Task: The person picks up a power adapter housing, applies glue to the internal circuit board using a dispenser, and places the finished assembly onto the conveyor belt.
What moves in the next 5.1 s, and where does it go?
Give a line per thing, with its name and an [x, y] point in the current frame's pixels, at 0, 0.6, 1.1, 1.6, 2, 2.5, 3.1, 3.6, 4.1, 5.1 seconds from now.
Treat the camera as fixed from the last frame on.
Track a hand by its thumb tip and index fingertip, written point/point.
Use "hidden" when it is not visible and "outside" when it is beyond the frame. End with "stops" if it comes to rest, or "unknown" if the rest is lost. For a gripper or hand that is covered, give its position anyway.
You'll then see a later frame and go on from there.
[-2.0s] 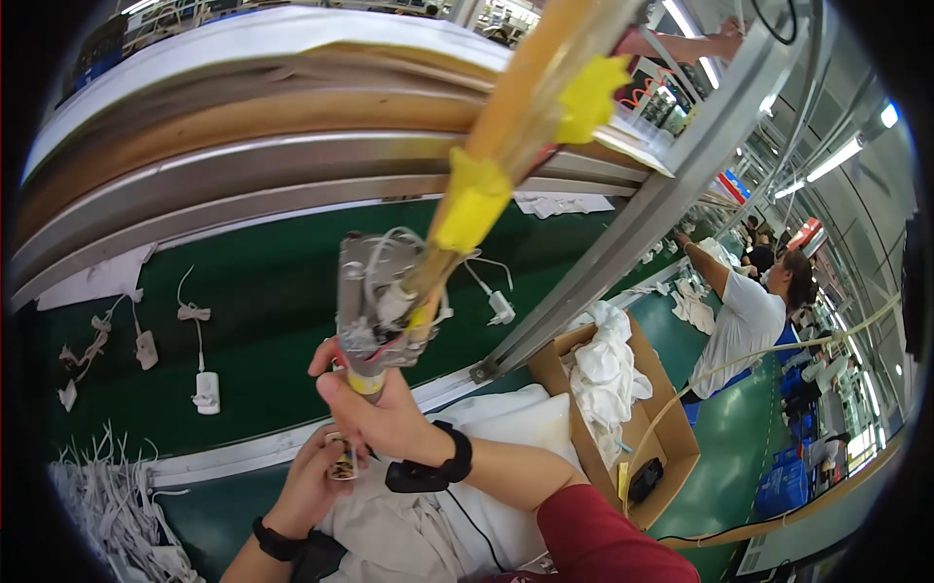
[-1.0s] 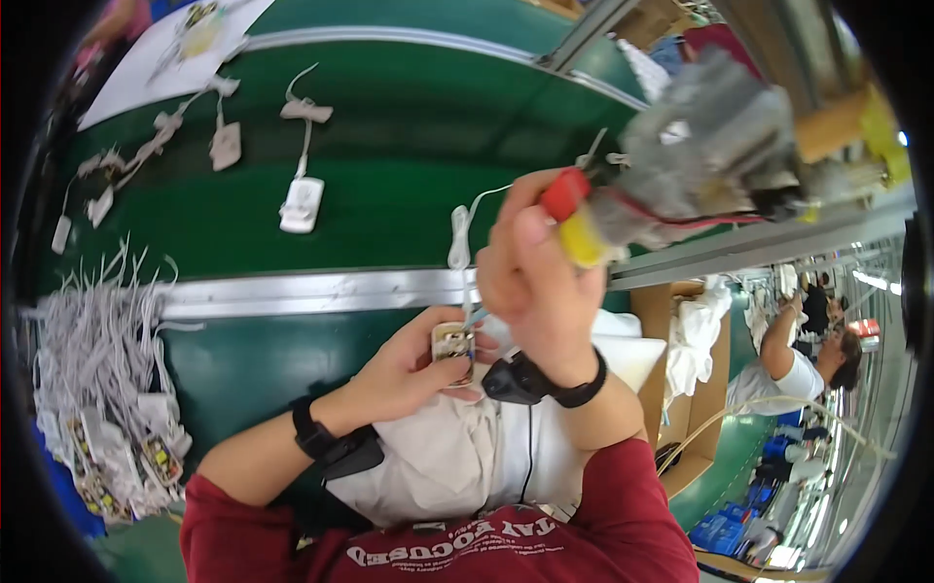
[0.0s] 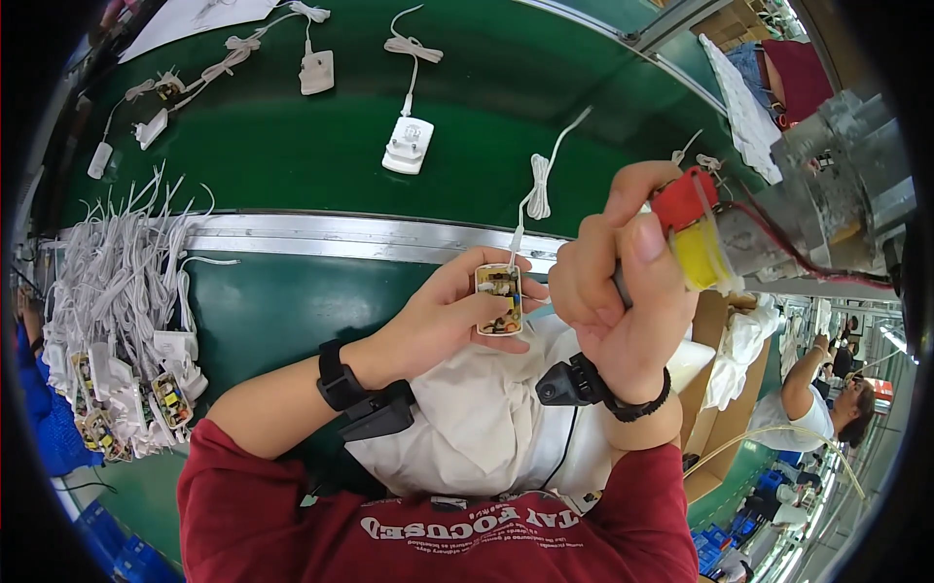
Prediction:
hanging glue dispenser with red trigger: [759, 236] [757, 256] [741, 273] [698, 214] [680, 188] [759, 170] [720, 184] [695, 229] [676, 232] [710, 189]
white corded power adapter: [499, 300] [491, 304] [490, 312] [611, 178] [498, 162] [498, 162] [498, 162] [498, 162] [498, 162] hidden
white corded power adapter: [409, 146] [409, 146] [409, 146] [409, 146] [481, 138] [463, 326] [402, 340] [357, 309] [350, 309] [411, 258]
left hand: [504, 298]/[525, 266] [497, 294]/[526, 266] [493, 291]/[527, 270] [568, 217]/[573, 184] [470, 162]/[458, 143] [475, 331]/[500, 283] [454, 345]/[484, 297] [419, 298]/[456, 265] [419, 297]/[459, 262] [488, 264]/[519, 219]
right hand: [648, 206]/[613, 198] [644, 233]/[600, 215] [614, 252]/[570, 232] [564, 231]/[542, 189] [576, 195]/[556, 158] [607, 136]/[574, 136] [542, 129]/[509, 142] [492, 164]/[452, 175] [478, 155]/[444, 176] [505, 166]/[456, 140]

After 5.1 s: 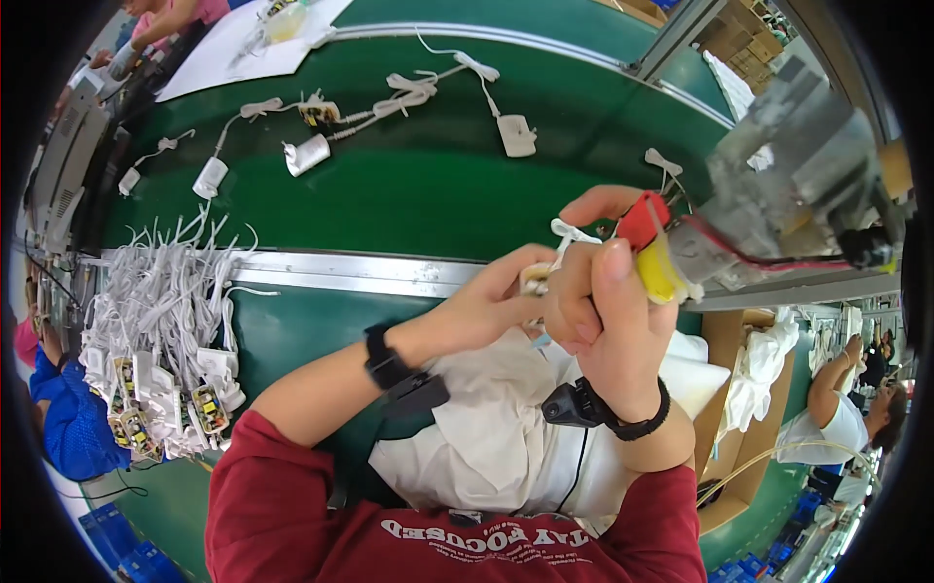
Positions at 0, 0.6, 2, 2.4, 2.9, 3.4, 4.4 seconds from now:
hanging glue dispenser with red trigger: [712, 240] [683, 242] [674, 247] [674, 256] [658, 276] [633, 297] [643, 255]
white corded power adapter: [515, 136] [518, 134] hidden [486, 337] [458, 336] [442, 343] [545, 235]
left hand: [562, 299]/[582, 265] [558, 159]/[536, 133] unknown
right hand: [625, 235]/[575, 213] [594, 244]/[571, 241] [592, 230]/[573, 235] [595, 231]/[561, 235] [575, 257]/[544, 253] [544, 299]/[521, 267] [529, 270]/[509, 245]

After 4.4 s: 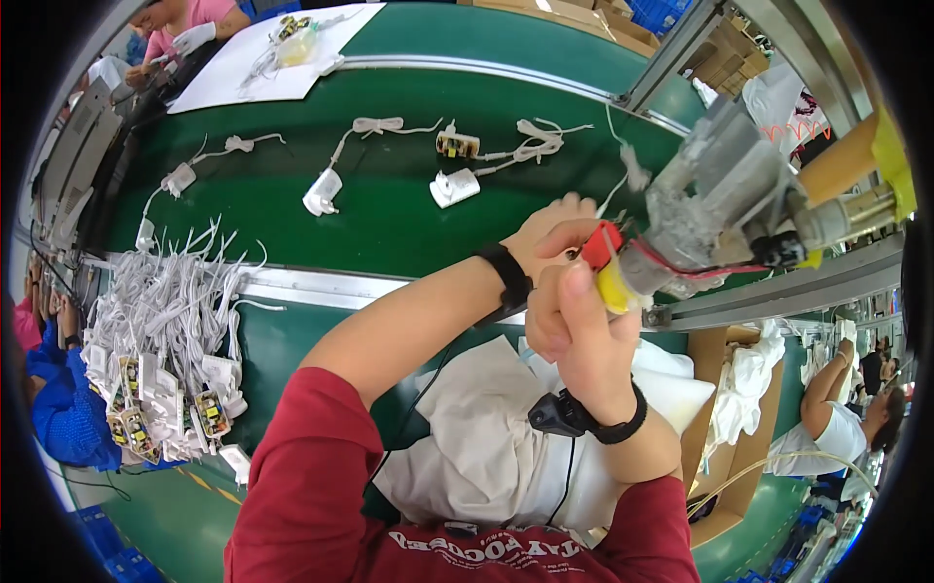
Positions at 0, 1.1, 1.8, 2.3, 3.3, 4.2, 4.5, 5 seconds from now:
hanging glue dispenser with red trigger: [664, 252] [651, 232] [674, 234] [660, 238] [619, 266] [641, 264] [678, 266] [645, 248]
white corded power adapter: [575, 240] [681, 268] stops
white corded power adapter: [458, 144] [460, 234] [501, 362] [488, 354] [468, 341] [493, 346] [628, 220] [636, 277]
left hand: [588, 260]/[592, 236] [461, 234]/[459, 217] [516, 374]/[534, 343] unknown
right hand: [568, 265]/[545, 249] [568, 239]/[551, 239] [591, 221]/[567, 226] [573, 225]/[548, 232] [534, 258]/[517, 252] [529, 268]/[505, 265] [560, 267]/[535, 269] [636, 287]/[618, 261]

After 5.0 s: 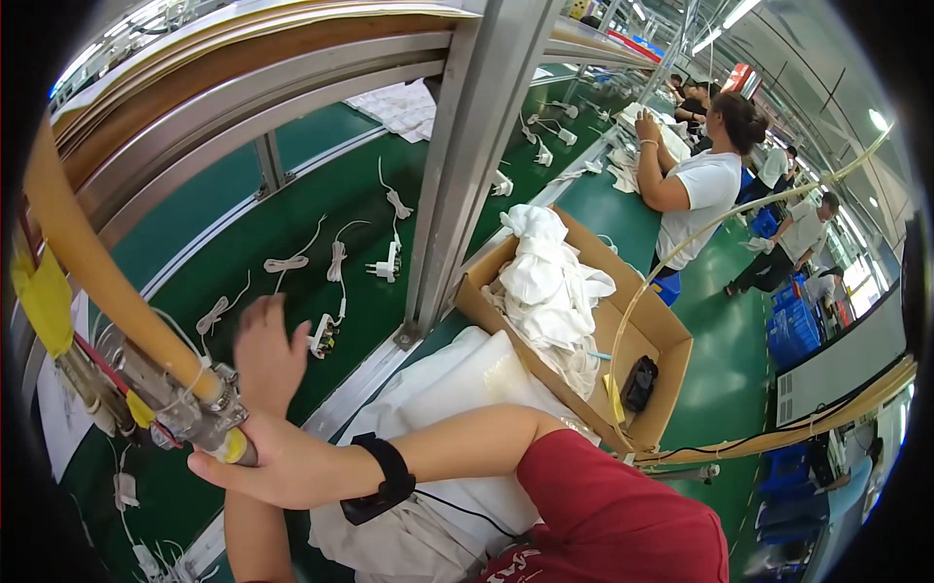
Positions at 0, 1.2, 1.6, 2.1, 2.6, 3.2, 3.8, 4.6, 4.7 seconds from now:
hanging glue dispenser with red trigger: [193, 415] [247, 349] [241, 366] [219, 391] [200, 432] [175, 461] [163, 479] [170, 464] [169, 462]
white corded power adapter: hidden [349, 470] [347, 475] [337, 482] [312, 479] [303, 487] [297, 493] [235, 343] hidden
left hand: [298, 336]/[284, 306] [332, 471]/[333, 443] [343, 483]/[335, 449] [334, 490]/[326, 455] [296, 485]/[294, 453] [280, 491]/[287, 462] [270, 496]/[280, 469] [268, 351]/[260, 325] [269, 356]/[260, 333]
right hand: [199, 464]/[194, 442] [220, 398]/[226, 395] [228, 406]/[237, 402] [208, 418]/[221, 414] [191, 442]/[213, 443] [176, 471]/[193, 462] [164, 492]/[188, 476] [168, 505]/[175, 492] [167, 505]/[173, 493]

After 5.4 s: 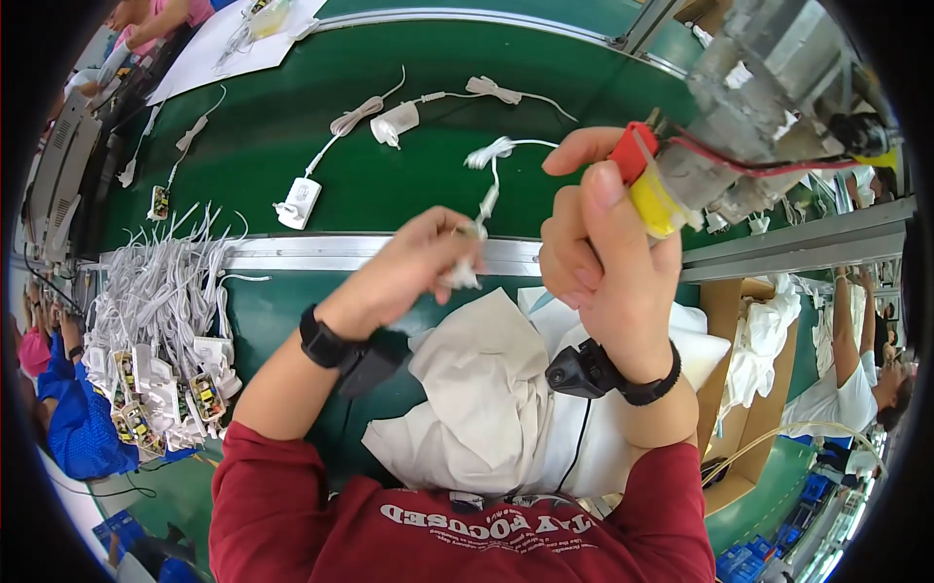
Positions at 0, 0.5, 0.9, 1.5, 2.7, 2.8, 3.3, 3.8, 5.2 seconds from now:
hanging glue dispenser with red trigger: [698, 171] [685, 160] [657, 160] [649, 173] [594, 189] [598, 189] [638, 176] [650, 187] [602, 294]
white corded power adapter: [463, 262] [493, 321] [481, 319] [470, 299] hidden hidden [481, 304] [490, 309] hidden
left hand: [474, 235]/[468, 228] [508, 335]/[528, 295] [499, 336]/[521, 292] [482, 304]/[503, 272] unknown
right hand: [604, 153]/[558, 162] [598, 134]/[556, 154] [568, 128]/[550, 177] [569, 152]/[516, 170] [497, 209]/[501, 214] [497, 208]/[497, 208] [559, 160]/[496, 156] [572, 164]/[499, 164] [487, 330]/[461, 310]

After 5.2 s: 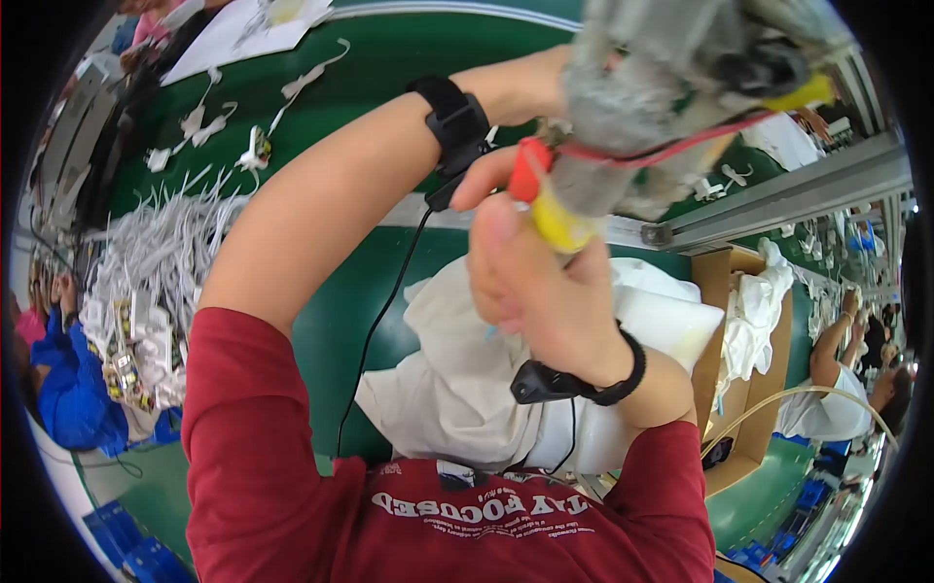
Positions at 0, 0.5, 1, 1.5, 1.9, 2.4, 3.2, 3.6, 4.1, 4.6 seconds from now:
hanging glue dispenser with red trigger: [598, 168] [587, 161] [576, 154] [626, 140] [600, 122] [593, 162] [581, 140] [580, 135] [573, 141] [570, 154]
white corded power adapter: hidden [646, 166] [588, 161] [517, 137] [430, 117] [83, 281] hidden hidden hidden hidden
white corded power adapter: hidden hidden hidden hidden [354, 141] [80, 299] hidden hidden hidden hidden
off-white cloth: [452, 372] [452, 372] [452, 372] [452, 372] [452, 372] [452, 372] [452, 372] [464, 370] [466, 374] [473, 375]
left hand: [636, 87]/[641, 88] [661, 177]/[646, 171] [586, 146]/[567, 133] [555, 180]/[534, 168] [446, 92]/[430, 116] [70, 277]/[73, 282] [332, 434]/[319, 390] [396, 394]/[381, 374] [407, 316]/[416, 284] [458, 339]/[480, 305]
right hand: [501, 187]/[475, 192] [506, 198]/[500, 183] [512, 192]/[497, 174] [506, 176]/[482, 185] [504, 153]/[475, 168] [497, 182]/[475, 196] [493, 165]/[465, 182] [481, 172]/[449, 178] [475, 175]/[461, 191] [466, 196]/[461, 195]

